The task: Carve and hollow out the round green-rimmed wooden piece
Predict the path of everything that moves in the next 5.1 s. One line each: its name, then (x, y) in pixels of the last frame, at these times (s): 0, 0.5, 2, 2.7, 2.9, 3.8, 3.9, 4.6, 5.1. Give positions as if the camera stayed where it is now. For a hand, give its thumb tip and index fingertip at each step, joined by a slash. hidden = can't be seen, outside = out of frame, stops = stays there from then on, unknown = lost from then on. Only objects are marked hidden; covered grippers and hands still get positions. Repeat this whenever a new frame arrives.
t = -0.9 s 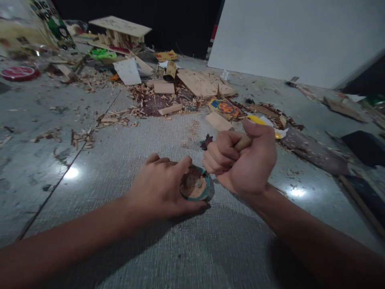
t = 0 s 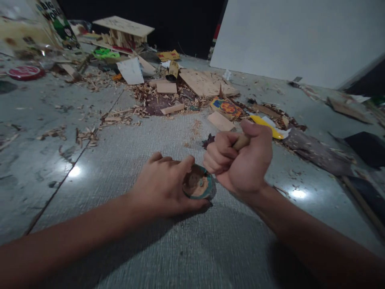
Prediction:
left hand: (210, 204)/(189, 175) (213, 210)/(187, 173) (203, 209)/(187, 178) stops
right hand: (235, 113)/(240, 155) (243, 119)/(240, 149) (250, 117)/(246, 164) (234, 106)/(237, 148) (239, 111)/(239, 148) (250, 110)/(249, 145) (252, 105)/(250, 147) (246, 112)/(240, 157) (245, 119)/(240, 152)

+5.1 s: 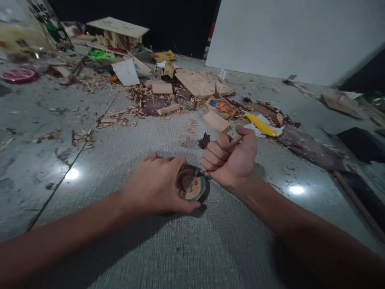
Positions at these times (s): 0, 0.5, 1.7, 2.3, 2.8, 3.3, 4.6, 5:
round green-rimmed wooden piece: (191, 184) (191, 182) (192, 183) (191, 182) (191, 182) (190, 181) (188, 172) (199, 181)
wooden-handled carving chisel: (218, 153) (219, 152) (225, 159) (224, 151) (212, 170) (226, 148) (198, 216) (226, 142)
left hand: (198, 205)/(183, 173) (200, 204)/(182, 173) (204, 203)/(181, 174) (203, 203)/(181, 173) (198, 198)/(182, 175) (199, 200)/(181, 174) (189, 201)/(180, 185) (199, 197)/(186, 165)
right hand: (238, 118)/(234, 150) (229, 128)/(235, 145) (244, 124)/(239, 155) (240, 114)/(241, 146) (207, 143)/(220, 175) (240, 113)/(241, 154) (176, 261)/(205, 216) (260, 93)/(239, 139)

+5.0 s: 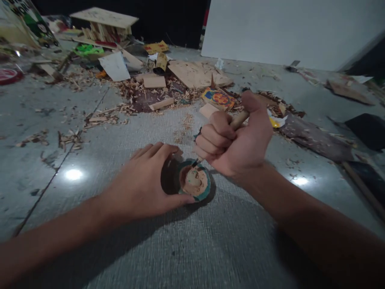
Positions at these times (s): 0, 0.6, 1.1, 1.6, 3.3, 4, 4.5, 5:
round green-rimmed wooden piece: (194, 181) (201, 195) (201, 197) (201, 198) (201, 195) (200, 190) (199, 195) (199, 195)
wooden-handled carving chisel: (221, 136) (217, 139) (209, 156) (202, 162) (244, 161) (199, 194) (229, 158) (222, 159)
left hand: (194, 197)/(181, 164) (205, 230)/(175, 187) (202, 221)/(194, 173) (202, 221)/(195, 178) (200, 225)/(198, 173) (179, 203)/(201, 176) (195, 219)/(202, 174) (193, 219)/(203, 175)
right hand: (257, 75)/(236, 133) (230, 77)/(233, 131) (209, 92)/(224, 142) (206, 98)/(217, 149) (261, 122)/(276, 169) outside/(197, 268) (261, 114)/(264, 156) (233, 119)/(244, 156)

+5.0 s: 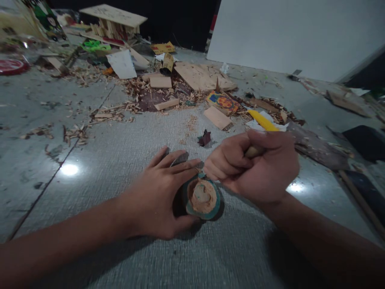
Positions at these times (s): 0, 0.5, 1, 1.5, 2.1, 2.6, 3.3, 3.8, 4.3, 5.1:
wooden-handled carving chisel: (231, 162) (227, 167) (224, 154) (235, 158) (229, 174) (221, 160) (218, 155) (223, 152) (231, 169) (226, 163)
left hand: (195, 219)/(206, 177) (195, 218)/(206, 180) (199, 222)/(206, 175) (197, 223)/(205, 173) (196, 222)/(207, 179) (198, 225)/(206, 180) (197, 227)/(207, 177) (196, 226)/(208, 175) (195, 224)/(208, 177) (197, 227)/(206, 178)
right hand: (245, 125)/(251, 161) (243, 112)/(242, 168) (241, 110)/(240, 145) (260, 112)/(255, 152) (242, 134)/(242, 174) (222, 105)/(233, 149) (224, 114)/(234, 143) (233, 114)/(242, 140) (245, 123)/(245, 168) (241, 115)/(246, 159)

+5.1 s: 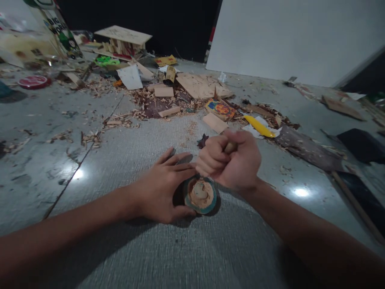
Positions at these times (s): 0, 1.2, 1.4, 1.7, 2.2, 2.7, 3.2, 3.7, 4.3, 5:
wooden-handled carving chisel: (217, 160) (212, 154) (215, 152) (216, 157) (216, 161) (219, 164) (217, 161) (214, 157) (225, 151) (214, 176)
right hand: (225, 122)/(234, 157) (214, 128)/(224, 143) (220, 122)/(230, 141) (221, 121)/(232, 152) (216, 116)/(231, 156) (215, 122)/(234, 161) (216, 116)/(229, 157) (223, 117)/(227, 147) (234, 117)/(241, 141) (218, 157)/(234, 182)

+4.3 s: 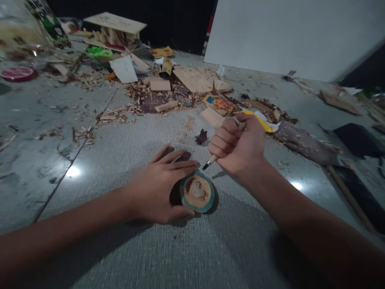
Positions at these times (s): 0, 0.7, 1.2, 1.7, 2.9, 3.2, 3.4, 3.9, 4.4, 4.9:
round green-rimmed wooden piece: (197, 192) (197, 193) (198, 194) (197, 192) (195, 178) (190, 179) (198, 192) stops
wooden-handled carving chisel: (224, 146) (213, 172) (210, 165) (221, 160) (204, 239) (213, 228) (231, 162) (223, 159) (217, 152) (220, 155)
left hand: (196, 221)/(203, 171) (193, 216)/(204, 176) (192, 215)/(203, 176) (191, 214)/(204, 174) (184, 210)/(208, 177) (183, 210)/(206, 174) (192, 215)/(205, 173) (194, 219)/(204, 173) (195, 217)/(203, 170) (195, 216)/(202, 171)
right hand: (233, 111)/(241, 135) (218, 152)/(233, 178) (206, 145)/(222, 173) (240, 131)/(238, 162) (184, 265)/(205, 235) (192, 245)/(217, 232) (242, 142)/(250, 170) (245, 122)/(243, 162) (224, 115)/(231, 144) (231, 117)/(240, 155)

